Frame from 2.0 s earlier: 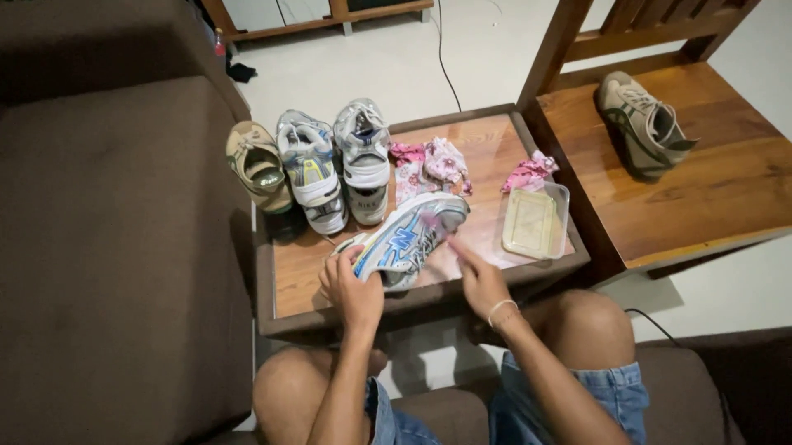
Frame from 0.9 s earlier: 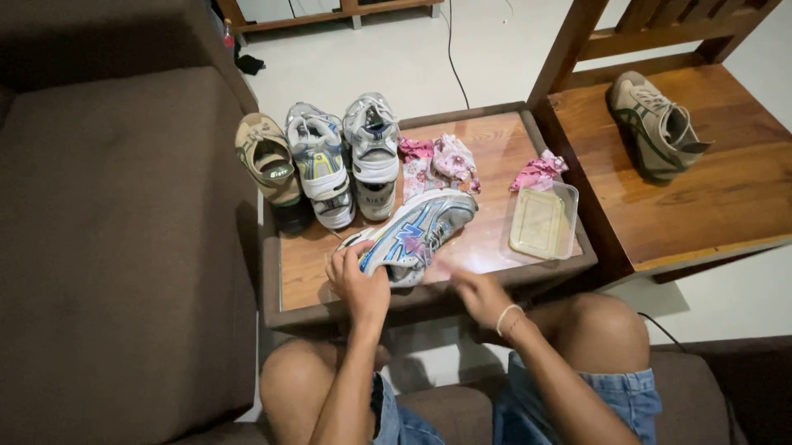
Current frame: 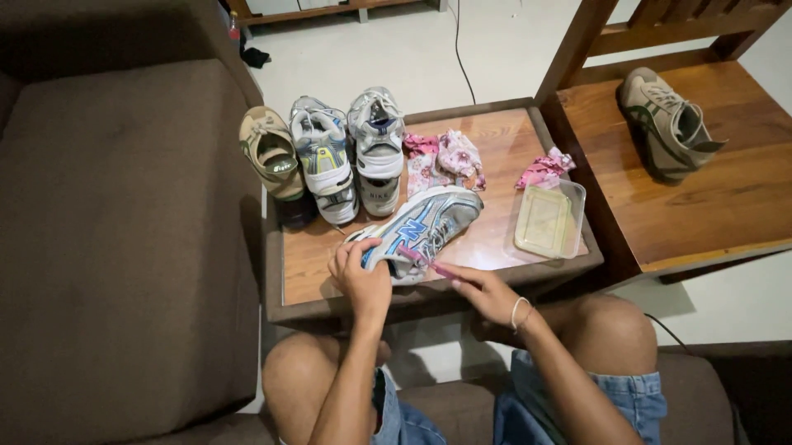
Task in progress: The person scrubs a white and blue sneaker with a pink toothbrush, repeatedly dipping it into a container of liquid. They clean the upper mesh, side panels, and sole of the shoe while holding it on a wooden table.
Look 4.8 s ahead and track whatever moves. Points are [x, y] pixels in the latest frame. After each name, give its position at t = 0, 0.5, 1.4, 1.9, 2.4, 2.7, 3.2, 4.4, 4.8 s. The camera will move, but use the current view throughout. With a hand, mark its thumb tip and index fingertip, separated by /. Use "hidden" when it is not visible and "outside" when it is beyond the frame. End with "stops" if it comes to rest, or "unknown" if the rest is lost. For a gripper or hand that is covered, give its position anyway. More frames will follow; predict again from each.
white and blue sneaker: [418, 234] [419, 233] [421, 235] [418, 234] [425, 231] [421, 230] [417, 220] [441, 239] [436, 239]
pink toothbrush: [428, 263] [438, 252] [409, 265] [434, 244] [478, 231] [547, 227] [553, 215] [440, 268] [475, 231]
left hand: [381, 263]/[379, 247] [380, 262]/[373, 242] [384, 273]/[359, 238] [384, 272]/[366, 239] [383, 271]/[382, 244] [385, 266]/[368, 236] [380, 267]/[383, 262] [390, 252]/[392, 252] [388, 247]/[390, 247]
right hand: [453, 281]/[435, 263] [454, 271]/[435, 252] [440, 283]/[418, 266] [458, 271]/[441, 255] [487, 254]/[477, 244] [556, 264]/[552, 235] [561, 253]/[558, 222] [465, 295]/[447, 273] [490, 262]/[478, 239]

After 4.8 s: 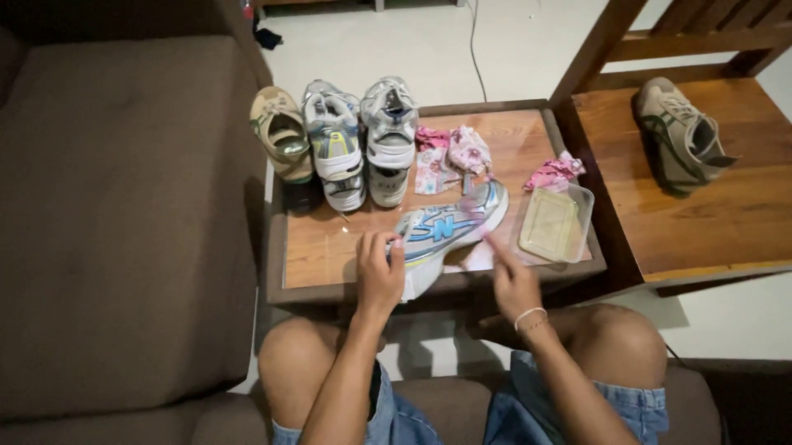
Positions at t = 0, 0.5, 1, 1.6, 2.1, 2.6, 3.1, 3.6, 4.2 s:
pink toothbrush: [484, 231] [452, 264] [481, 237] [563, 213] [564, 227] [484, 227] [444, 253] [468, 248] [474, 247]
right hand: [497, 263]/[486, 239] [482, 290]/[465, 270] [490, 267]/[481, 248] [566, 240]/[565, 214] [572, 259]/[565, 235] [505, 264]/[494, 236] [473, 281]/[459, 268] [488, 279]/[477, 262] [489, 278]/[478, 261]

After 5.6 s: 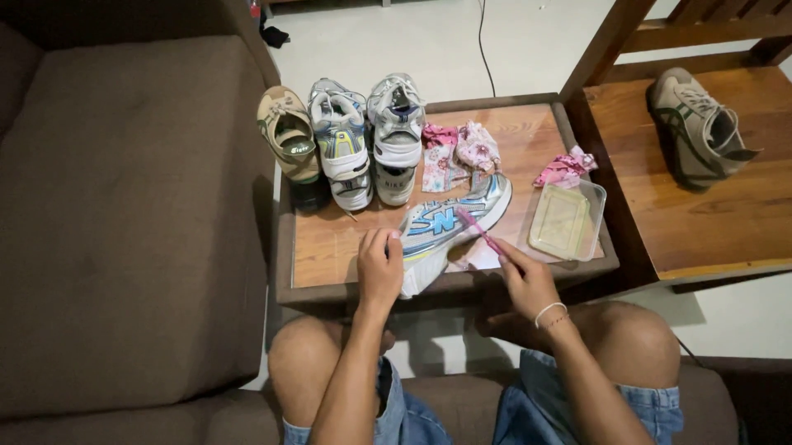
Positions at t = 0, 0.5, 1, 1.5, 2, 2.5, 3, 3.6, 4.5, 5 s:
pink toothbrush: [480, 231] [482, 238] [575, 212] [565, 224] [487, 225] [458, 257] [483, 231] [484, 232] [502, 219] [475, 249]
right hand: [501, 261]/[492, 240] [503, 266]/[490, 245] [575, 248]/[580, 218] [569, 265]/[568, 233] [498, 265]/[491, 245] [485, 285]/[472, 272] [499, 263]/[491, 251] [501, 265]/[492, 246] [522, 260]/[514, 233] [511, 275]/[499, 260]

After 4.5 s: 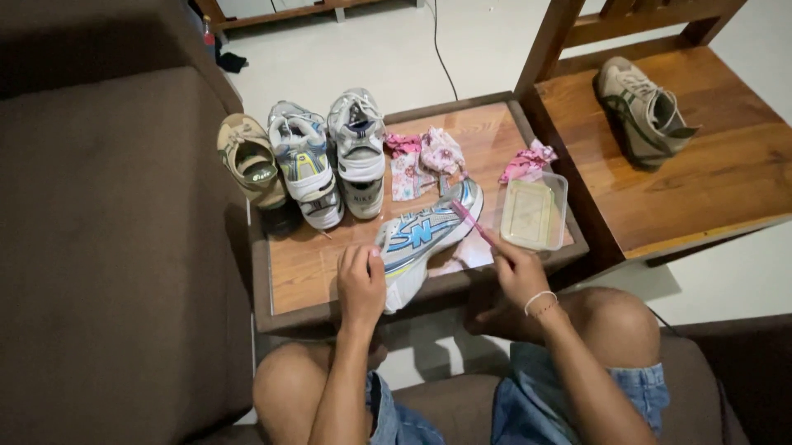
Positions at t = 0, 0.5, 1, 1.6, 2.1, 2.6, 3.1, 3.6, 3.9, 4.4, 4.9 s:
pink toothbrush: [471, 220] [449, 253] [447, 240] [450, 240] [446, 241] [444, 251] [449, 246] [435, 248] [420, 263] [406, 283] [418, 257]
left hand: [373, 251]/[378, 255] [372, 251]/[377, 253] [373, 252]/[379, 254] [375, 251]/[379, 254] [374, 252]/[379, 255] [376, 252]/[381, 255] [374, 252]/[380, 255] [365, 250]/[375, 248] [351, 249]/[360, 239] stops
right hand: [496, 257]/[485, 233] [487, 273]/[474, 261] [474, 273]/[460, 256] [473, 270]/[455, 247] [473, 265]/[456, 243] [470, 271]/[451, 251] [471, 269]/[454, 250] [465, 274]/[447, 255] [450, 284]/[431, 270] [445, 298]/[419, 284] [443, 284]/[425, 269]

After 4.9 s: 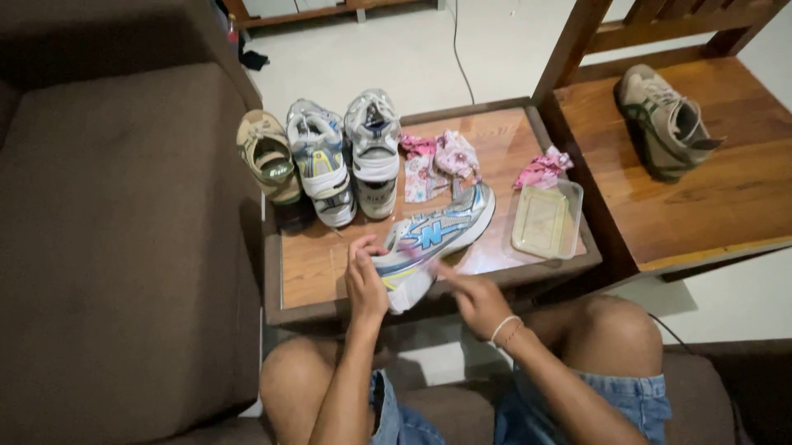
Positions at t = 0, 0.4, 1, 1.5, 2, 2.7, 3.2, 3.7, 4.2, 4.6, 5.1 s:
pink toothbrush: [427, 260] [419, 279] [447, 269] [542, 232] [448, 258] [450, 258] [500, 211] [438, 266] [445, 255] [565, 215] [559, 215]
left hand: [356, 252]/[375, 241] [364, 249]/[376, 240] [382, 250]/[385, 250] [383, 251]/[387, 250] [383, 251]/[387, 250] [382, 250]/[385, 251] [385, 251]/[387, 254] [381, 250]/[387, 252] [383, 251]/[388, 253] stops
right hand: [451, 288]/[434, 272] [453, 298]/[433, 284] [473, 295]/[454, 273] [554, 259]/[546, 240] [487, 290]/[466, 264] [480, 284]/[466, 273] [518, 250]/[509, 222] [469, 293]/[448, 270] [465, 284]/[451, 263] [571, 247]/[566, 225] [563, 250]/[558, 227]

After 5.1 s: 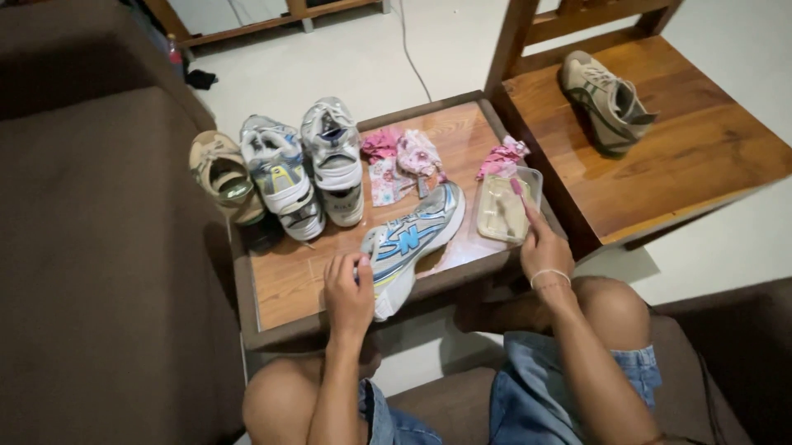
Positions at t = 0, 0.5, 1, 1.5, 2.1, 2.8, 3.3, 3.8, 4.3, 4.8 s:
pink toothbrush: [523, 199] [455, 223] [389, 285] [403, 272] [390, 286] [392, 267] [397, 277] [455, 241] [470, 221] [526, 192]
left hand: [363, 259]/[365, 261] [362, 260]/[364, 261] [327, 264]/[339, 245] [320, 262]/[337, 244] [322, 260]/[339, 243] [316, 259]/[340, 242] [320, 257]/[344, 240] [367, 255]/[357, 246] [386, 261]/[373, 258] [401, 273]/[379, 282]
right hand: [532, 232]/[524, 210] [473, 253]/[459, 232] [429, 301]/[404, 292] [428, 289]/[410, 280] [422, 303]/[398, 294] [429, 285]/[405, 272] [434, 292]/[413, 284] [466, 268]/[456, 256] [489, 248]/[476, 229] [535, 228]/[528, 196]

